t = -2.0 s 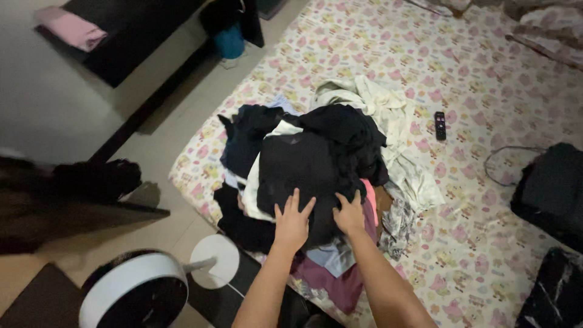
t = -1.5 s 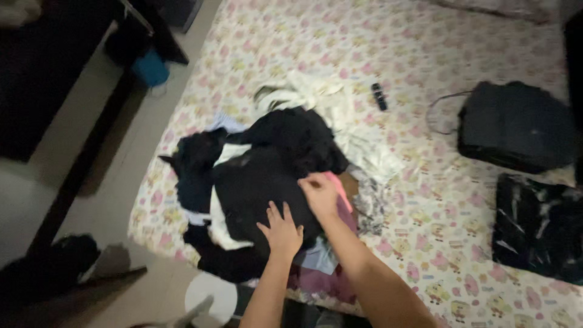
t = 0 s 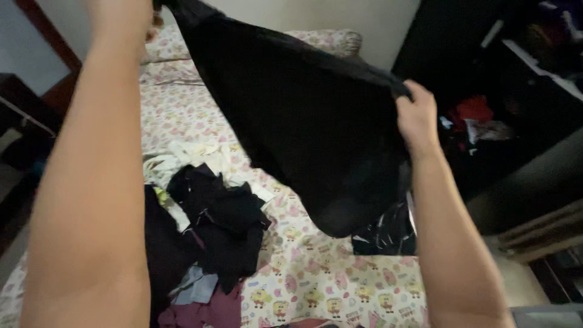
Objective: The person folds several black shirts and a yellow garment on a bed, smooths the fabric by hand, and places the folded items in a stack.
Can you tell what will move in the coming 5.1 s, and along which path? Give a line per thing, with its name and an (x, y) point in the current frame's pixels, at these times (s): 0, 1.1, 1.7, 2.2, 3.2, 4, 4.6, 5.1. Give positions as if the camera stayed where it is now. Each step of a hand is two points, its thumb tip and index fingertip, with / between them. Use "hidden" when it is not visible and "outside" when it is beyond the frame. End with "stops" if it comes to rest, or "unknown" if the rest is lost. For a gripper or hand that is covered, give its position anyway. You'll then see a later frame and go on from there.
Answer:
black Nike T-shirt: (305, 118) (299, 168) (269, 186) (272, 148) (343, 182) (329, 190) (222, 218) (222, 233)
left hand: outside (292, 222)/(289, 219) (210, 177)/(213, 163) (170, 125)/(163, 114) (251, 95)/(246, 88) (356, 112)/(341, 113) (187, 178)/(176, 156) (197, 230)/(196, 231)
right hand: (397, 92)/(391, 94) (330, 219)/(327, 208) (319, 159)/(328, 170) (371, 106)/(366, 91) (468, 124)/(483, 100) (358, 187)/(388, 124) (270, 218)/(271, 227) (206, 179)/(207, 180)

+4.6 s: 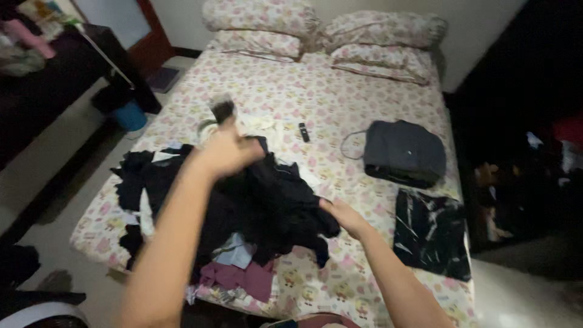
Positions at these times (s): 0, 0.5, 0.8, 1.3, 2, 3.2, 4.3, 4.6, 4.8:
black Nike T-shirt: (273, 196) (268, 209) (247, 197) (248, 194) (275, 200) (318, 185) (307, 201) (298, 194) (297, 193)
left hand: (254, 152)/(246, 128) (250, 203)/(250, 203) (196, 159)/(197, 152) (197, 170)/(201, 161) (227, 146)/(228, 131) (261, 159)/(265, 141) (303, 196)/(303, 184) (277, 171)/(284, 167) (292, 161)/(287, 175)
right hand: (320, 206)/(318, 216) (269, 156)/(269, 157) (253, 165)/(252, 141) (295, 157)/(287, 141) (297, 223)/(296, 207) (394, 167)/(388, 162) (319, 154)/(311, 157) (301, 175)/(313, 151) (289, 193)/(298, 166)

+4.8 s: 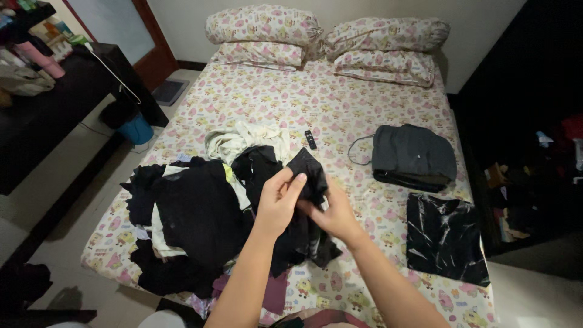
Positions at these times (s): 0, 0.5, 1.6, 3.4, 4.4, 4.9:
black Nike T-shirt: (312, 205) (295, 204) (294, 209) (419, 245) (329, 225) (317, 227)
left hand: (306, 173)/(301, 187) (280, 177)/(277, 159) (225, 195)/(226, 165) (351, 218)/(362, 213) (238, 162)/(240, 169) (232, 151)/(228, 144)
right hand: (302, 205)/(311, 177) (320, 206)/(325, 205) (373, 166)/(369, 160) (509, 239)/(485, 229) (474, 239)/(475, 244) (445, 240)/(438, 238)

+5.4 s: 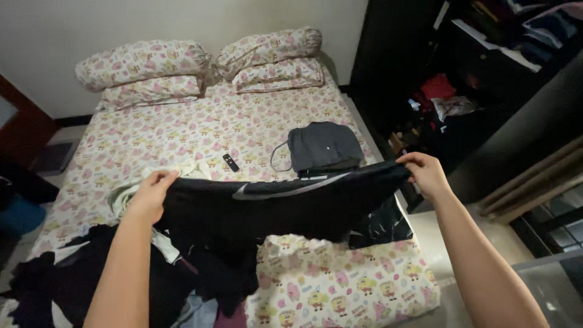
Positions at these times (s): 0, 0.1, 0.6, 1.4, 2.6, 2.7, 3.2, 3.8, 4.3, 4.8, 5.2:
black Nike T-shirt: (287, 205) (300, 193) (345, 192) (360, 147) (353, 260) (351, 260) (346, 285) (336, 277) (333, 274) (309, 283) (298, 285)
left hand: (174, 173)/(170, 176) (184, 167)/(182, 168) (232, 167)/(230, 167) (221, 130)/(219, 127) (240, 203)/(240, 201) (244, 206)/(245, 204) (246, 276)/(246, 271) (266, 267)/(260, 267) (267, 276)/(262, 278) (271, 272)/(274, 268) (275, 286)/(264, 275)
right hand: (404, 165)/(398, 162) (416, 156)/(406, 155) (432, 176)/(427, 166) (491, 110)/(486, 109) (460, 192)/(458, 189) (458, 199)/(455, 195) (449, 259)/(445, 262) (407, 255)/(402, 256) (396, 265)/(396, 264) (313, 267)/(317, 259) (311, 271)/(318, 260)

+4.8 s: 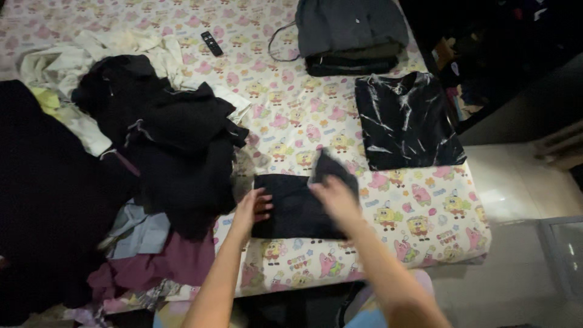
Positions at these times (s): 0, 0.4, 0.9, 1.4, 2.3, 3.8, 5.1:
black Nike T-shirt: (305, 205) (287, 207) (280, 199) (385, 163) (408, 118) (408, 125) (408, 125)
black shirt with white piping: (182, 150) (182, 150) (182, 150) (182, 150) (182, 150) (199, 80) (310, 155)
left hand: (253, 193)/(259, 190) (256, 211)/(242, 195) (312, 201)/(311, 182) (360, 131)/(355, 128) (371, 177)/(382, 157) (177, 169)/(176, 164) (287, 140)/(268, 81)
right hand: (315, 190)/(322, 182) (311, 197)/(324, 184) (329, 186)/(337, 169) (411, 140)/(403, 121) (423, 175)/(417, 159) (215, 5)/outside (331, 17)/(308, 22)

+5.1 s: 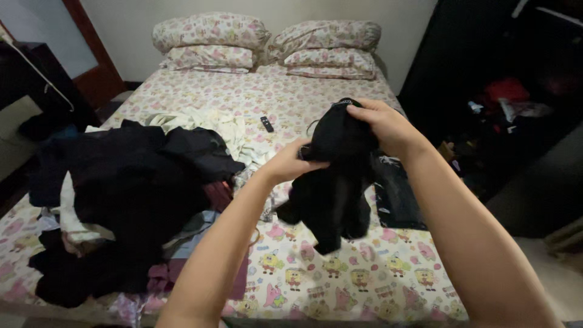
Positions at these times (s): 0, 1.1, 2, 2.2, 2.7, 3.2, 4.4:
black shirt with white piping: (335, 182) (309, 192) (314, 241) (316, 242) (325, 241) (333, 266) (331, 256)
left hand: (323, 167)/(315, 137) (181, 132)/(186, 127) (272, 242)/(257, 234) (265, 254)/(253, 256) (248, 237)/(250, 240) (257, 269)/(249, 265) (291, 177)/(290, 175)
right hand: (352, 108)/(342, 109) (439, 161)/(428, 152) (347, 224)/(359, 203) (364, 241)/(376, 240) (394, 235)/(398, 234) (407, 267)/(418, 261) (373, 195)/(375, 193)

